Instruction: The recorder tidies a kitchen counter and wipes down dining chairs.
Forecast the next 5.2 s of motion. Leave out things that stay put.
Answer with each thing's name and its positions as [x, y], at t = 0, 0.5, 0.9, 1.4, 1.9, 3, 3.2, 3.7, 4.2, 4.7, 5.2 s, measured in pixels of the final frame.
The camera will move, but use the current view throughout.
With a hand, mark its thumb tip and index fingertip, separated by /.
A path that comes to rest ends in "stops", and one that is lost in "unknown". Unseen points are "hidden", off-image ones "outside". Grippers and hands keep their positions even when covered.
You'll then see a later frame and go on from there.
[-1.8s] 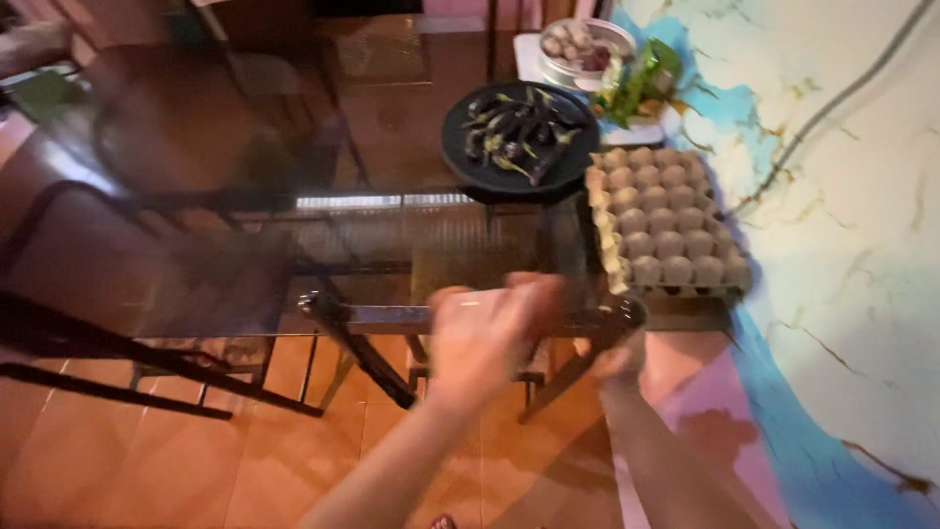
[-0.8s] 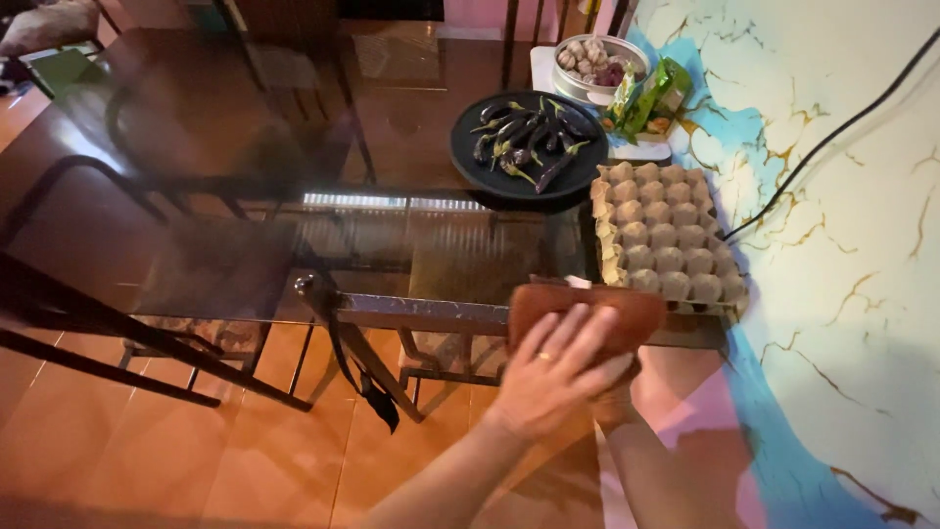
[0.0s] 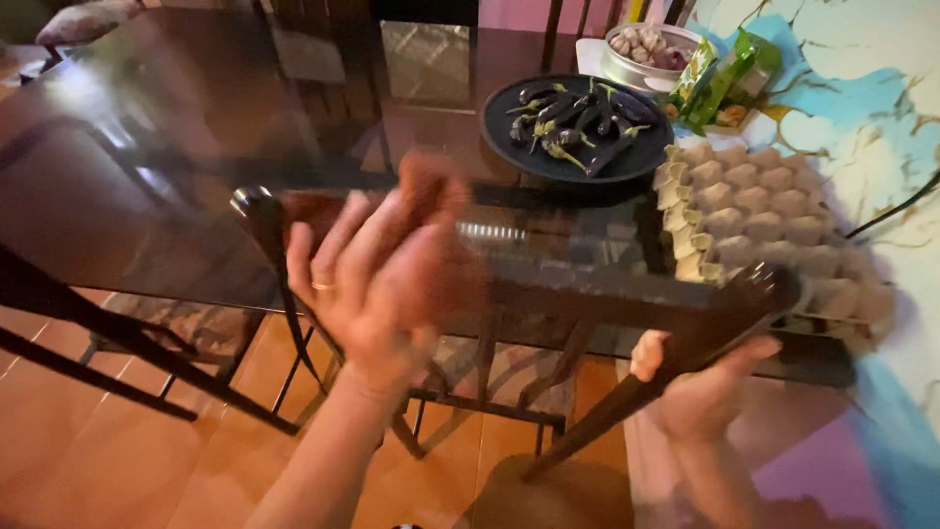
brown cleaning cloth: [411, 235] [606, 223] [524, 333] [501, 384] [413, 341] [476, 367] [468, 378] [388, 335] [414, 317] [429, 366] [570, 361]
left hand: [432, 267]/[433, 229] [576, 235]/[643, 199] [522, 355]/[534, 326] [492, 405]/[504, 381] [444, 340]/[387, 305] [460, 354]/[480, 349] [467, 407]/[456, 373] [399, 336]/[363, 306] [417, 310]/[393, 292] [424, 370]/[403, 341] [558, 369]/[551, 336]
right hand: [786, 346]/[664, 346] [713, 274]/[690, 231] [645, 326]/[604, 308] [564, 369]/[558, 381] [577, 354]/[574, 367] [595, 357]/[590, 369] [598, 364]/[595, 362] [595, 360]/[592, 370] [596, 365]/[596, 365] [599, 366]/[593, 371] [673, 397]/[624, 348]

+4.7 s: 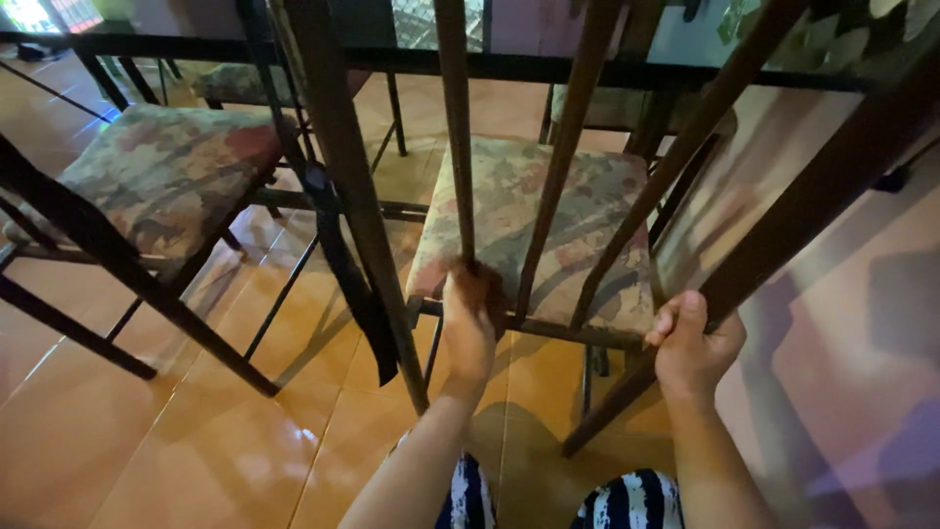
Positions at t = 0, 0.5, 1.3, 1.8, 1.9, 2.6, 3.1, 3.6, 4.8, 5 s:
brown cleaning cloth: [482, 294] [668, 278] [627, 344] [582, 391] [580, 360] [596, 347] [587, 342] [559, 325] [504, 331] [452, 339]
left hand: [476, 298]/[456, 265] [653, 285]/[644, 251] [658, 349]/[620, 323] [560, 427]/[568, 392] [579, 392]/[583, 348] [612, 378]/[609, 333] [562, 374]/[593, 343] [547, 349]/[563, 308] [517, 366]/[526, 336] [453, 367]/[439, 327]
right hand: [694, 291]/[680, 302] [782, 331]/[709, 285] [814, 300]/[741, 263] [681, 274]/[693, 272] [685, 273]/[697, 272] [697, 270]/[706, 273] [700, 271]/[709, 271] [709, 266]/[716, 273] [596, 236]/[584, 266] [601, 232]/[591, 263]

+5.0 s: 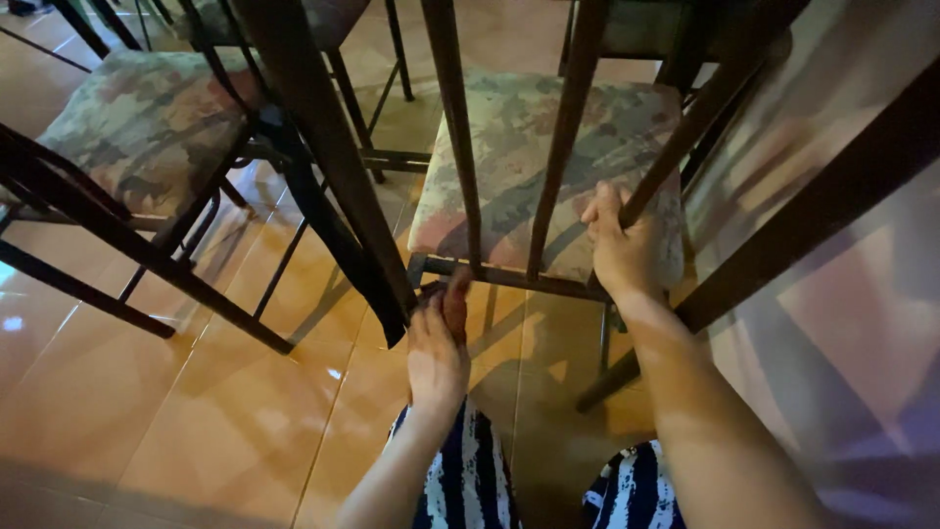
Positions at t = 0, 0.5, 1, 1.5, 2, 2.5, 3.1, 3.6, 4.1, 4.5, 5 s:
brown cleaning cloth: [448, 306] [517, 271] [519, 274] [463, 303] [458, 266] [457, 272] [461, 275] [470, 300] [385, 309] [370, 306] [384, 270]
left hand: [451, 335]/[434, 294] [528, 305]/[511, 262] [524, 307]/[518, 265] [464, 339]/[446, 291] [470, 295]/[451, 262] [480, 309]/[468, 266] [480, 294]/[450, 265] [484, 303]/[476, 286] [366, 246]/[380, 236] [379, 278]/[381, 273] [439, 261]/[444, 250]

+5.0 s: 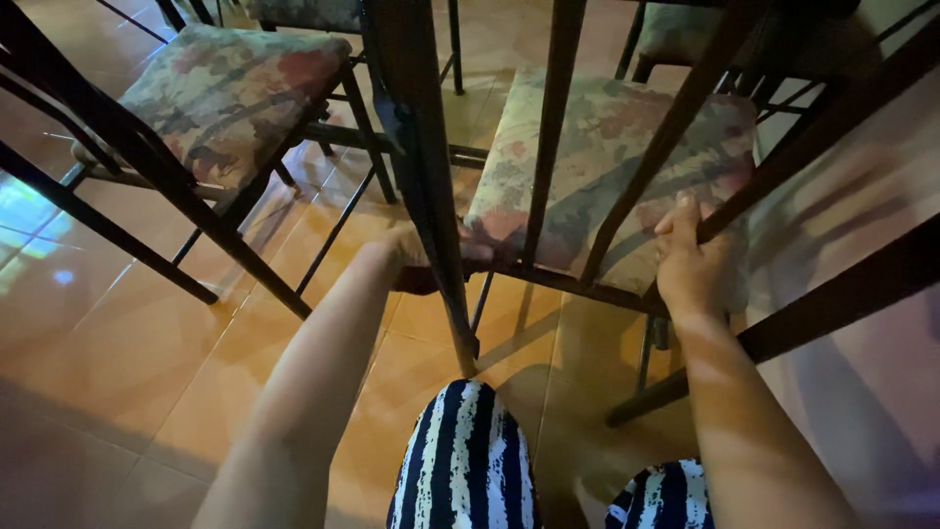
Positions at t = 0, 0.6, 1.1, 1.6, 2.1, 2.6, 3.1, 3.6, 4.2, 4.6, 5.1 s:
brown cleaning cloth: [433, 270] [447, 258] [384, 336] [546, 336] [547, 321] [548, 360] [536, 351] [539, 354] [536, 357] [569, 342] [547, 308]
left hand: [491, 266]/[493, 255] [450, 244]/[459, 237] [403, 311]/[400, 298] [545, 345]/[536, 325] [562, 344]/[552, 314] [562, 350]/[532, 274] [541, 331]/[537, 265] [546, 331]/[533, 263] [543, 339]/[530, 265] [574, 342]/[554, 301] [587, 315]/[606, 292]
right hand: [684, 195]/[664, 233] [678, 195]/[658, 234] [676, 201]/[656, 234] [680, 197]/[661, 234] [680, 199]/[659, 236] [646, 249]/[694, 231] [596, 282]/[598, 276] [582, 280]/[587, 278] [602, 332]/[601, 327] [611, 355]/[631, 364] [703, 337]/[740, 329]

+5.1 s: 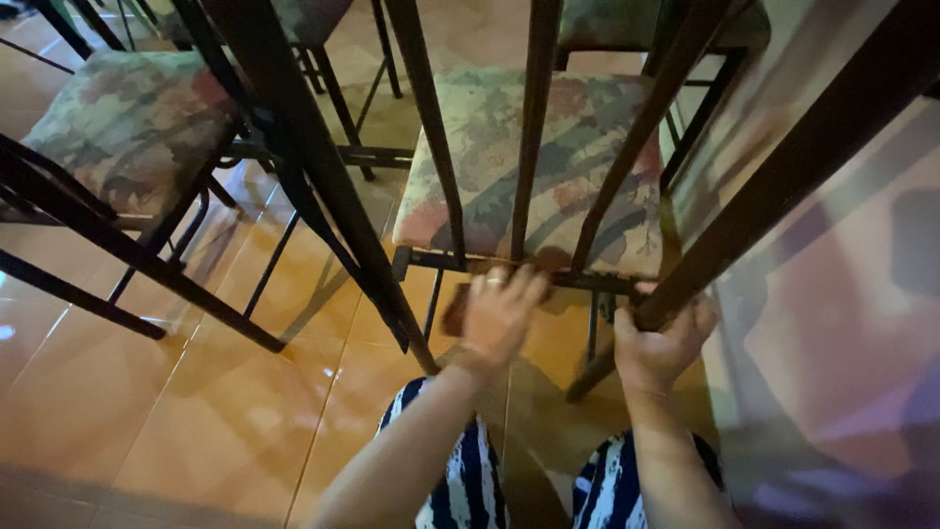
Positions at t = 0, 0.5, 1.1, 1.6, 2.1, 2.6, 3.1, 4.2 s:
brown cleaning cloth: [488, 294] [485, 295] [490, 284] [483, 278] [534, 282] [544, 292] [640, 299] [583, 392]
left hand: [526, 298]/[541, 273] [533, 299]/[545, 276] [494, 284]/[488, 259] [497, 298]/[495, 276] [551, 302]/[547, 271] [581, 316]/[591, 288] [633, 294]/[670, 268] [575, 389]/[585, 369]
right hand: [627, 305]/[653, 293] [616, 304]/[641, 271] [614, 298]/[615, 298] [614, 301]/[620, 300] [612, 302]/[621, 290] [614, 314]/[662, 256] [709, 322]/[713, 266] [650, 320]/[730, 293]

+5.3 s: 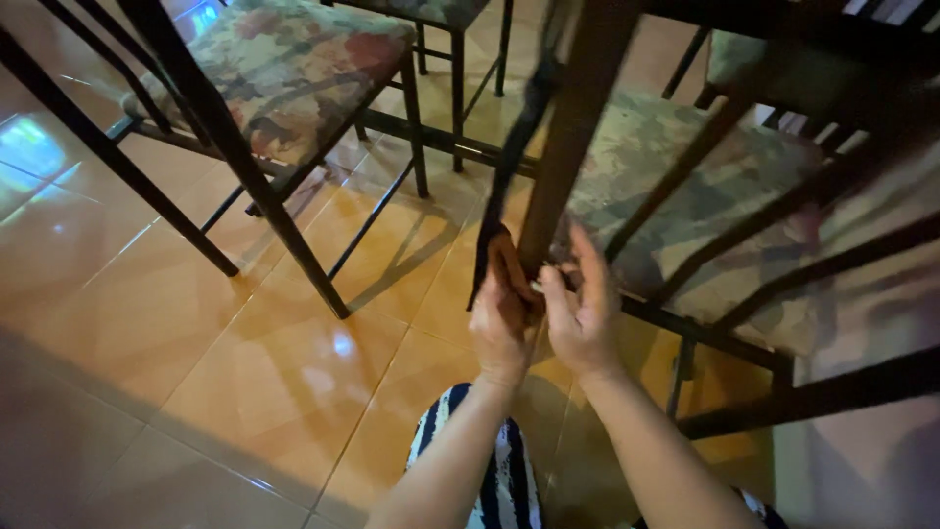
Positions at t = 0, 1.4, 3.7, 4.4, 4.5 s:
brown cleaning cloth: [508, 272] [515, 322] [462, 276] [450, 270] [445, 277]
metal dining chair with floral seat: [683, 228] [683, 228] [606, 161] [542, 120] [543, 120]
left hand: [535, 291]/[492, 253] [543, 345]/[525, 295] [479, 249]/[458, 240] [446, 208]/[456, 209] [436, 214]/[447, 211]
right hand: [551, 268]/[568, 226] [561, 242]/[563, 223] unknown

